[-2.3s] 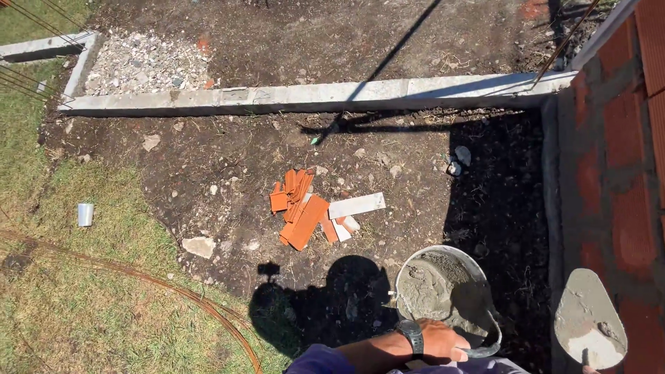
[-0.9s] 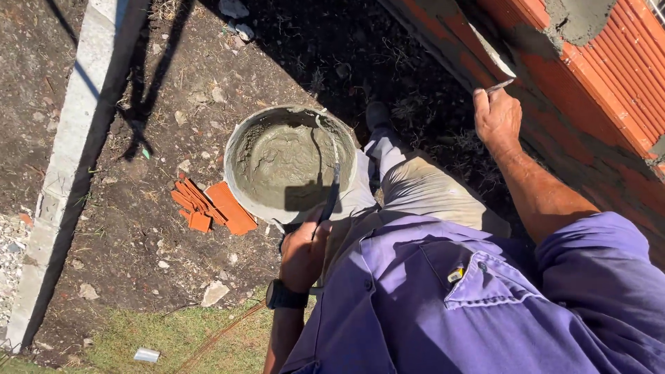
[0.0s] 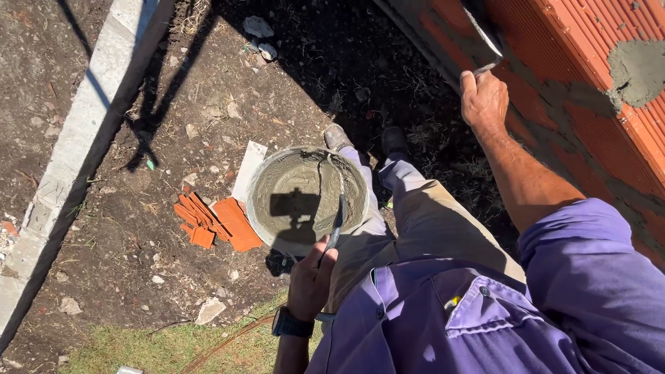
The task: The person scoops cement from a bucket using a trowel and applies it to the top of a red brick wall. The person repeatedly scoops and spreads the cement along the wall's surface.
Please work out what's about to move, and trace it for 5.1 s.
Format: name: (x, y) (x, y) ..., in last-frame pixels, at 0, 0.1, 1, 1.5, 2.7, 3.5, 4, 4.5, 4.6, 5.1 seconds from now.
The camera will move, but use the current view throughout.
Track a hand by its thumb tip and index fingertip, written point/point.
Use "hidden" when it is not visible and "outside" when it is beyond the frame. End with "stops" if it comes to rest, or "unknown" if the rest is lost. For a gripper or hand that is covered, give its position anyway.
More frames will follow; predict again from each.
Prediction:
gray cement bucket: (308, 201) (305, 201) (295, 195) (307, 188) (341, 157) (275, 96) (262, 94) (262, 78) (269, 84) (242, 63)
trowel with wooden handle: (485, 39) (477, 36) (466, 72) (460, 90) (470, 147) (298, 95) (260, 126) (266, 78) (277, 61) (239, 13)
left hand: (332, 253)/(332, 240) (328, 252)/(327, 235) (318, 249)/(318, 235) (333, 241)/(332, 248) (389, 234)/(388, 214) (304, 183)/(303, 190) (287, 181)/(292, 179) (295, 174)/(297, 171) (301, 171)/(298, 176) (284, 162)/(289, 156)
right hand: (467, 72)/(477, 96) (460, 68)/(469, 92) outside/(414, 24) (458, 132)/(472, 148) (503, 171)/(503, 194) (321, 117)/(330, 128) (283, 127)/(295, 137) (288, 84)/(305, 87) (295, 56)/(315, 57) (283, 6)/outside

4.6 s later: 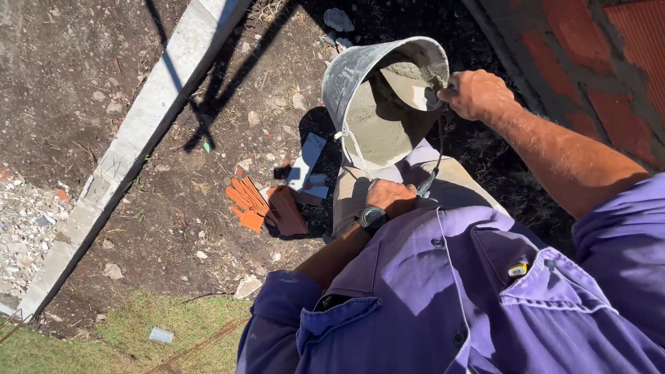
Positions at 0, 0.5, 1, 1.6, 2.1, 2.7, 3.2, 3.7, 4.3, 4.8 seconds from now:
gray cement bucket: (384, 102) (382, 89) (356, 97) (319, 63) (307, 56) (315, 50) (295, 54) (275, 27) (276, 13) (260, 12)
trowel with wooden handle: (412, 88) (420, 57) (405, 33) outside outside outside outside outside outside outside
left hand: (409, 189)/(401, 192) (408, 185)/(410, 179) (400, 166)/(401, 153) (365, 151)/(366, 134) (346, 147)/(349, 132) (354, 147)/(358, 126) (335, 132)/(339, 116) (319, 114)/(323, 95) (315, 105)/(320, 84) (298, 86)/(309, 80)
right hand: (438, 88)/(450, 87) (471, 57)/(499, 48) (461, 29)/(479, 27) outside outside outside outside outside outside outside

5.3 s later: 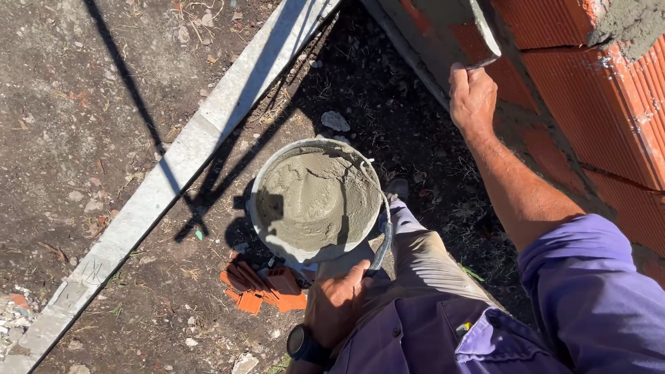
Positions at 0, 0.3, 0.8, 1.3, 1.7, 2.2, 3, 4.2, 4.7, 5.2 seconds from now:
gray cement bucket: (316, 201) (324, 203) (343, 203) (368, 197) (373, 191) (372, 181) (326, 191) (304, 200) (346, 202) (425, 238)
trowel with wooden handle: (485, 31) (474, 36) (516, 79) (396, 222) (405, 181) (393, 174) hidden outside (478, 113) (514, 247)
left hand: (367, 283)/(367, 261) (370, 286)/(369, 263) (387, 290)/(388, 266) (417, 277)/(408, 279) (415, 282)/(413, 274) (403, 275)/(408, 258) (368, 278)/(374, 251) (335, 285)/(336, 265) (371, 285)/(368, 265) (427, 315)/(426, 295)
right hand: (457, 65)/(452, 87) (453, 62)/(450, 86) (500, 115)/(498, 139) (441, 226)/(445, 225) (432, 178)/(443, 185) (434, 193)/(447, 188) unknown

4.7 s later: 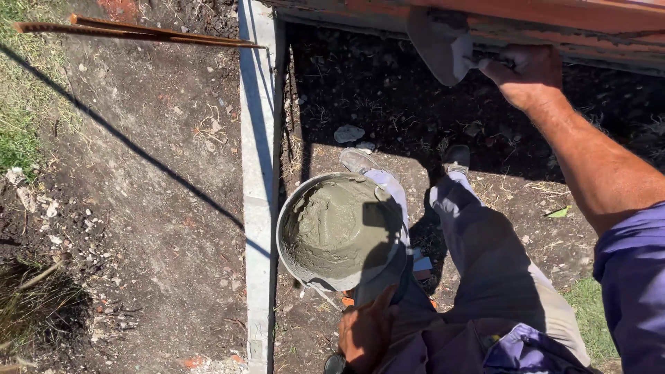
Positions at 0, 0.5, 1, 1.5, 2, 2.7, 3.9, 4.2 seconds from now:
gray cement bucket: (340, 231) (424, 239) (525, 286) (492, 282) (422, 265) (503, 212) (516, 194) (509, 198)
trowel with wooden handle: (445, 50) (518, 218) (570, 260) (567, 135) (517, 64) hidden (585, 216) (628, 282)
left hand: (395, 305)/(392, 282) (472, 321)/(468, 295) (577, 344)/(563, 309) outside/(533, 365) outside/(466, 344) (523, 339)/(528, 318) (539, 318)/(534, 297) (539, 306)/(535, 291)
right hand: (483, 63)/(497, 69) (586, 250)/(581, 259) (647, 288)/(651, 277) (627, 161)/(631, 164) (564, 81)/(563, 74) unknown

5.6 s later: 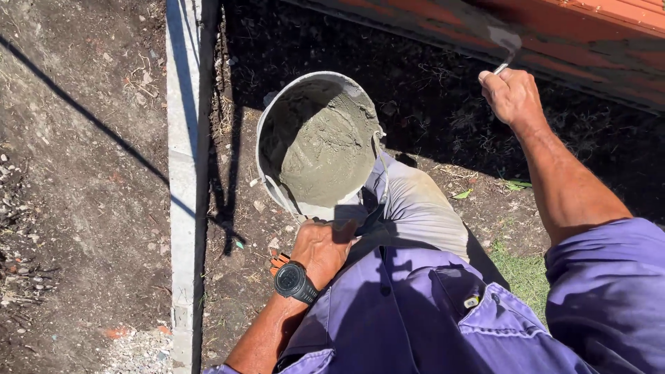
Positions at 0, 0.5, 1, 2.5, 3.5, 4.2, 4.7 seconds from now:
gray cement bucket: (318, 145) (325, 140) (325, 122) (339, 119) (315, 154) (325, 131) (316, 133)
trowel with wooden handle: (496, 35) (485, 23) (388, 134) (583, 63) (471, 13) (520, 39) (542, 43)
left hand: (362, 225)/(333, 241) (349, 239)/(349, 238) (360, 234)/(352, 234) (358, 210)/(365, 204) (347, 243)/(347, 230) (357, 221)/(341, 235) (344, 225)/(344, 223)
right hand: (487, 76)/(490, 101) (484, 62)/(497, 87) (435, 152)/(458, 155) (572, 127)/(573, 159) (466, 48)/(474, 76) (510, 76)/(505, 100) (530, 81)/(527, 112)

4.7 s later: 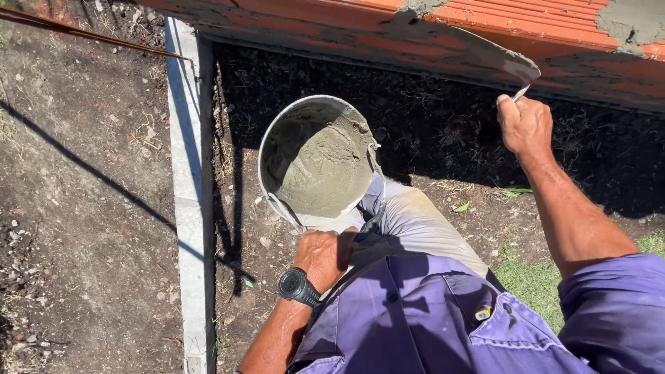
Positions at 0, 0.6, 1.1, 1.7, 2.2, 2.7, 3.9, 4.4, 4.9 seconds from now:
gray cement bucket: (317, 162) (290, 164) (250, 174) (235, 168) (239, 172) (246, 169) (296, 163) (291, 174) (298, 151)
trowel with wooden handle: (507, 60) (431, 97) (364, 33) (329, 41) (328, 14) (352, 82) (497, 66) (400, 61) (425, 100)
left hand: (353, 244)/(352, 242) (308, 235)/(308, 222) (259, 231)/(261, 221) (241, 229)/(245, 218) (246, 225)/(248, 214) (254, 222)/(255, 212) (328, 228)/(324, 215) (334, 234)/(330, 219) (336, 224)/(328, 231)
right hand: (503, 94)/(506, 121) (415, 124)/(410, 148) (340, 55)/(330, 80) (302, 75)/(296, 98) (315, 24)/(302, 49) (373, 128)/(384, 156) (514, 116)/(534, 124) (441, 70)/(460, 74) (470, 132)/(481, 136)

